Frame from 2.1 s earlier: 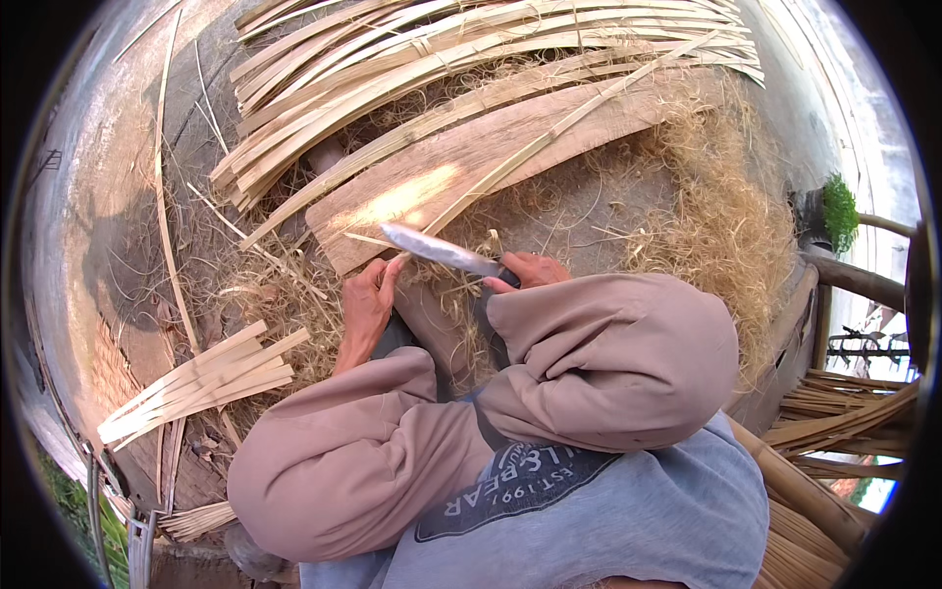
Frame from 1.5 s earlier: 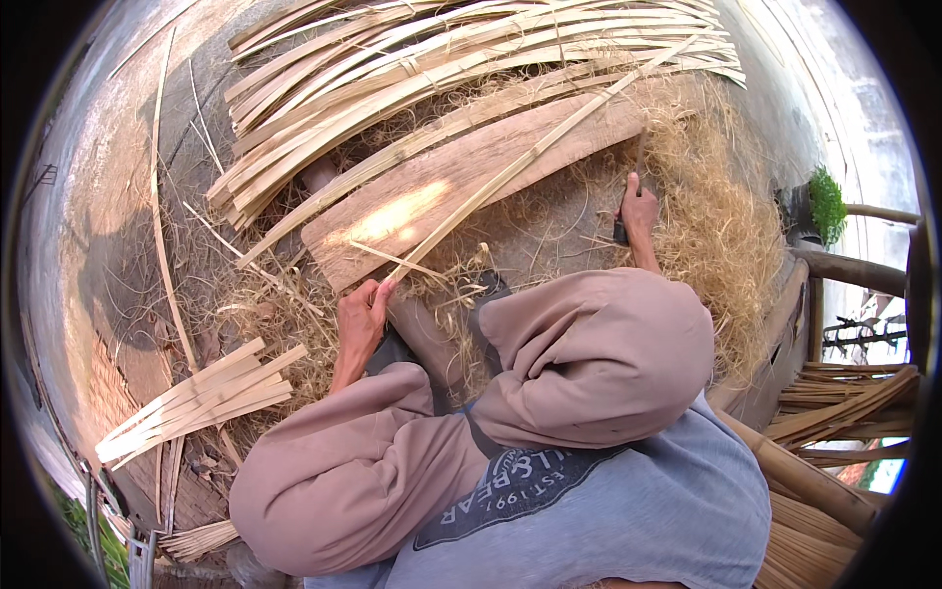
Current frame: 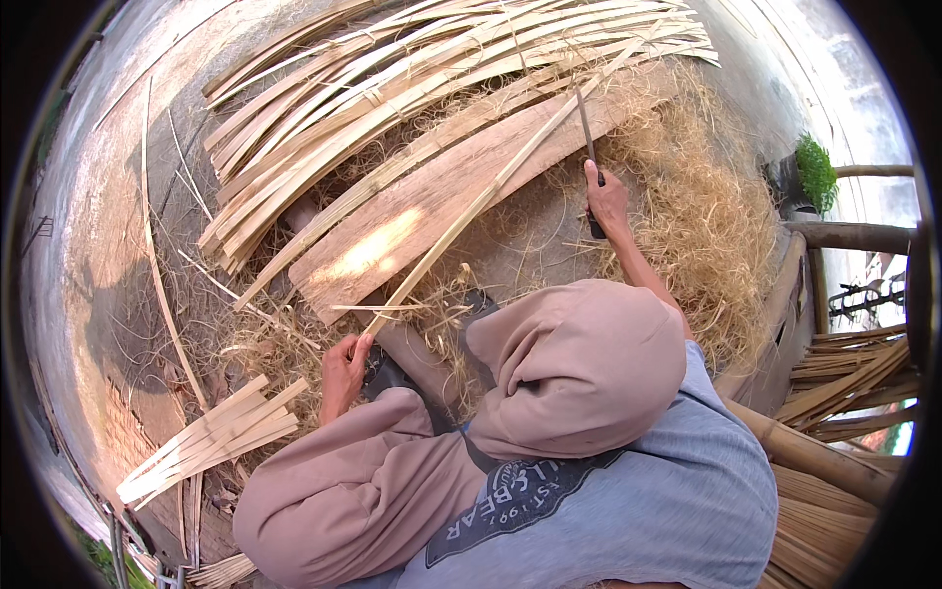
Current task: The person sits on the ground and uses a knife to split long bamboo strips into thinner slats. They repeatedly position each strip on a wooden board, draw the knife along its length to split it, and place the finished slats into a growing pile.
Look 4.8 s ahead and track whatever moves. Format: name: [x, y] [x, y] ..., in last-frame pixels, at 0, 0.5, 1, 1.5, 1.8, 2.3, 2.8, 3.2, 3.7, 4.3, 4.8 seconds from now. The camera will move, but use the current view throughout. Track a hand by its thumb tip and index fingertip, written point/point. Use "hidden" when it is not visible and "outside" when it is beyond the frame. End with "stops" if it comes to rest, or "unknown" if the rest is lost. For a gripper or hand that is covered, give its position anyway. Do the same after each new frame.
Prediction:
large black-handled knife: [590, 152] [480, 248] [612, 160] [554, 182] [549, 199] [500, 229] [507, 239] [411, 314] [454, 240] [426, 282] [451, 229]
long thin bamboo strip: [506, 172] [508, 169] [505, 172] [485, 174] [491, 173] [479, 177] [491, 150] [507, 131] [506, 148] stops
left hand: [368, 336]/[363, 353] [368, 311]/[370, 342] [367, 320]/[369, 352] [358, 335]/[355, 328] [358, 335]/[357, 333] [356, 329]/[357, 336] [287, 285]/[278, 293] [477, 170]/[454, 173] [516, 140]/[509, 137] [523, 136]/[512, 134] [521, 131]/[514, 137]
right hand: [586, 162]/[591, 192] [509, 285]/[528, 282] [603, 170]/[603, 197] [552, 195]/[551, 219] [554, 206]/[553, 235] [514, 250]/[519, 276] [512, 259]/[511, 278] [434, 324]/[439, 330] [476, 269]/[477, 274] [457, 295]/[456, 288] [467, 288]/[464, 285]

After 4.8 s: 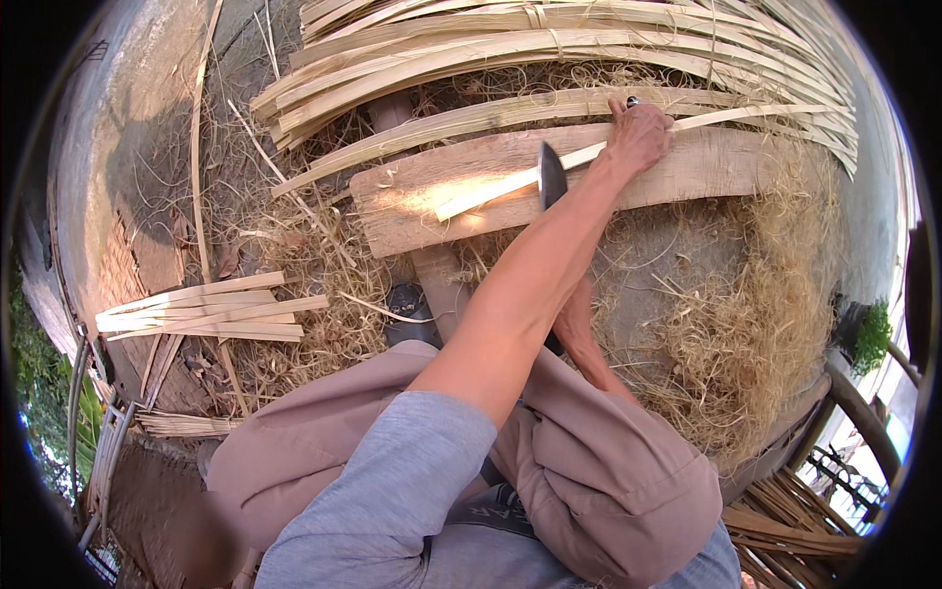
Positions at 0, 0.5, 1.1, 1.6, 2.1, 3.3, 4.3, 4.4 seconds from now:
large black-handled knife: [553, 199] [523, 219] [570, 205] [441, 291] [569, 213] [557, 198] [690, 197] [691, 201]
long thin bamboo strip: [645, 134] [647, 134] [642, 138] [644, 136] [644, 140] [639, 130] [669, 175] [678, 188]
left hand: [673, 137]/[662, 137] [671, 134]/[665, 138] [665, 142]/[655, 143] [666, 140]/[658, 142] [666, 138]/[664, 139] [671, 127]/[667, 126] [477, 257]/[484, 235] [492, 281]/[494, 260]
right hand: [542, 270]/[538, 263] [522, 288]/[524, 280] [541, 262]/[547, 248] [493, 296]/[506, 269] [522, 284]/[531, 265] [520, 276]/[522, 275] [677, 232]/[692, 237] [667, 232]/[681, 242]

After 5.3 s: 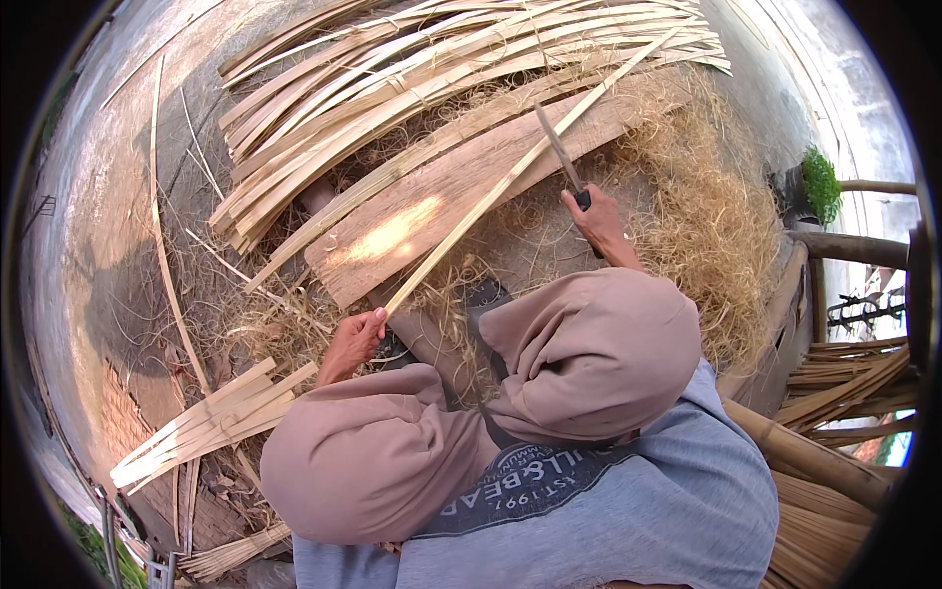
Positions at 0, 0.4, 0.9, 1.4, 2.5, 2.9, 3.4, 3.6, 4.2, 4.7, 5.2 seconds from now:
large black-handled knife: [568, 168] [568, 179] [530, 189] [499, 233] [549, 175] [596, 137] [456, 249] [522, 189] [618, 142] [545, 181] [537, 172]
long thin bamboo strip: [515, 172] [499, 179] [521, 174] [488, 194] [488, 190] [463, 205] [476, 199] [469, 207] [488, 205] [477, 202] [474, 202]
left hand: [382, 309]/[376, 339] [363, 326]/[360, 343] [392, 305]/[384, 318] [360, 345]/[351, 357] [361, 354]/[352, 363] [327, 394]/[325, 405] [407, 289]/[399, 304] [397, 298]/[387, 319] [399, 310]/[391, 293] [397, 296]/[394, 281] [385, 304]/[384, 303]
right hand: [560, 197]/[579, 207] [561, 191]/[575, 218] [539, 223]/[562, 231] [527, 251]/[553, 244] [554, 219]/[581, 225] [587, 168]/[604, 188] [480, 271]/[505, 267] [541, 215]/[565, 223] [605, 154]/[612, 184] [561, 208]/[583, 219] [551, 202]/[573, 213]

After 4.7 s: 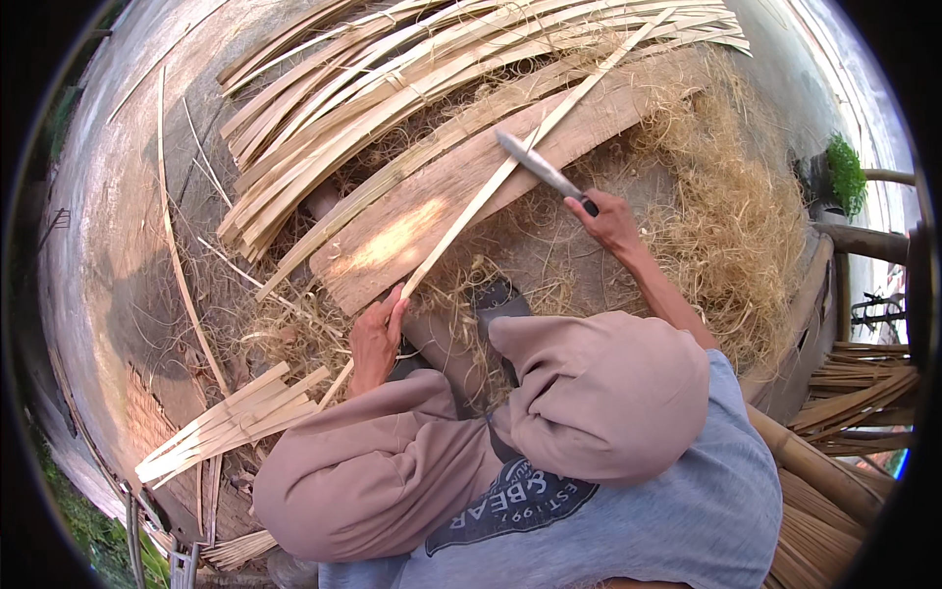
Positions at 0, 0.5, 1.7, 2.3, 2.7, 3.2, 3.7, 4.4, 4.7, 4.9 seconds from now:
large black-handled knife: [551, 175] [542, 166] [623, 131] [603, 141] [576, 147] [559, 158] [509, 189] [652, 131] [478, 230] [503, 213]
long thin bamboo strip: [478, 202] [476, 202] [484, 198] [475, 202] [454, 220] [456, 227] [446, 228] [458, 233] [443, 240] [446, 241]
left hand: [401, 303]/[398, 286] [389, 311]/[389, 308] [370, 330]/[372, 359] [396, 296]/[394, 330] [350, 353]/[353, 382] [374, 339]/[377, 349] [375, 313]/[371, 342] [376, 336]/[370, 320] [394, 309]/[390, 297] [398, 307]/[396, 297]
right hand: [567, 203]/[592, 213] [557, 198]/[581, 208] [614, 150]/[622, 182] [589, 161]/[601, 190] [567, 176]/[585, 197] [563, 174]/[577, 203] [525, 218]/[550, 229] [647, 139]/[655, 170] [499, 260]/[524, 266] [525, 248]/[551, 246]

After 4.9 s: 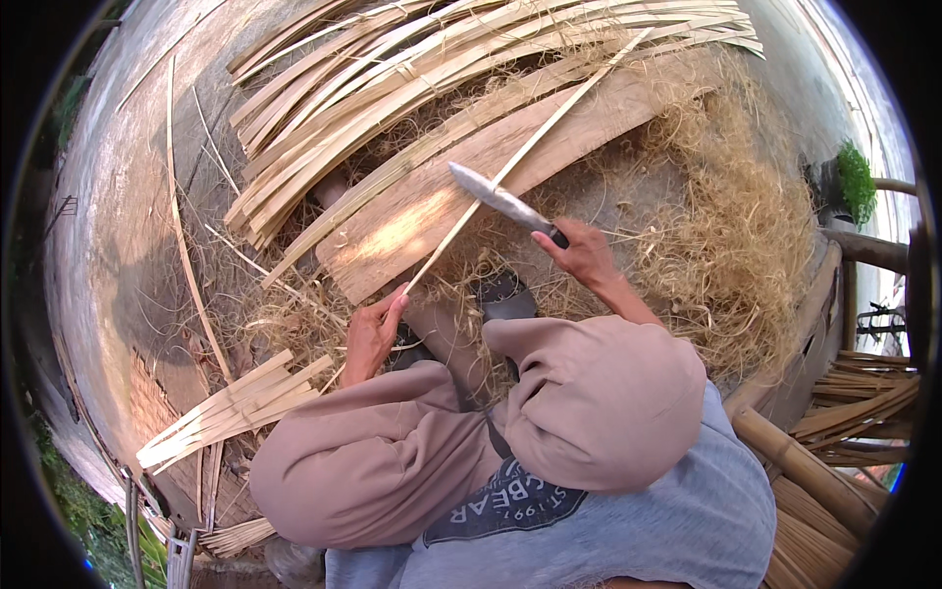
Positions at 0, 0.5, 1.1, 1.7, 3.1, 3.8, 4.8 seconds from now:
large black-handled knife: [511, 206] [491, 224] [638, 124] [625, 123] [542, 197] [648, 139] [521, 211]
long thin bamboo strip: [453, 233] [448, 235] [429, 244] [437, 243] [465, 230] [443, 244] [452, 234]
left hand: [403, 298]/[401, 288] [391, 310]/[390, 302] [355, 355]/[350, 382] [403, 294]/[393, 311] [385, 316]/[383, 300] [361, 344]/[350, 321] [393, 301]/[391, 299]
right hand: [532, 241]/[559, 240] [528, 238]/[554, 242] [635, 133]/[638, 167] [611, 140]/[627, 169] [566, 222]/[589, 228] [637, 149]/[639, 183] [545, 237]/[571, 241]

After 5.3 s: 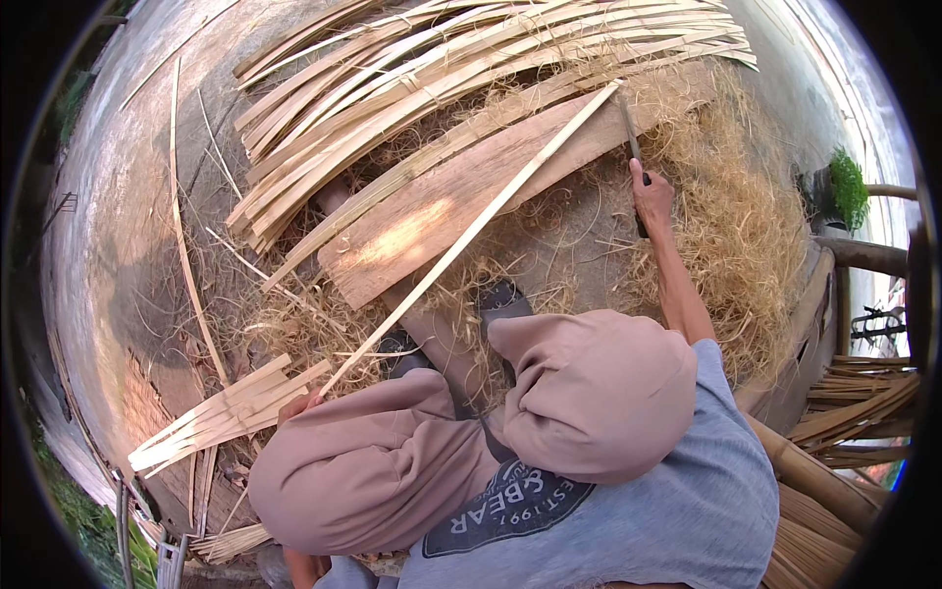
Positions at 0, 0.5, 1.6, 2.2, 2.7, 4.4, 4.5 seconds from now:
large black-handled knife: [633, 147] [572, 169] [579, 162] [605, 169] [619, 162] [653, 137] [644, 134]
long thin bamboo strip: [433, 274] [419, 284] [407, 286] [392, 302] [382, 323] [405, 302] [405, 300]
left hand: [333, 405]/[331, 401] [425, 297]/[415, 276] [415, 276]/[409, 309] [389, 301]/[381, 333] [367, 329]/[362, 360] [408, 293]/[409, 290] [406, 295]/[407, 296]
right hand: [629, 161]/[637, 188] [573, 185]/[580, 216] [586, 179]/[601, 207] [601, 187]/[612, 214] [616, 178]/[625, 207] [623, 151]/[633, 181] [619, 151]/[628, 182]

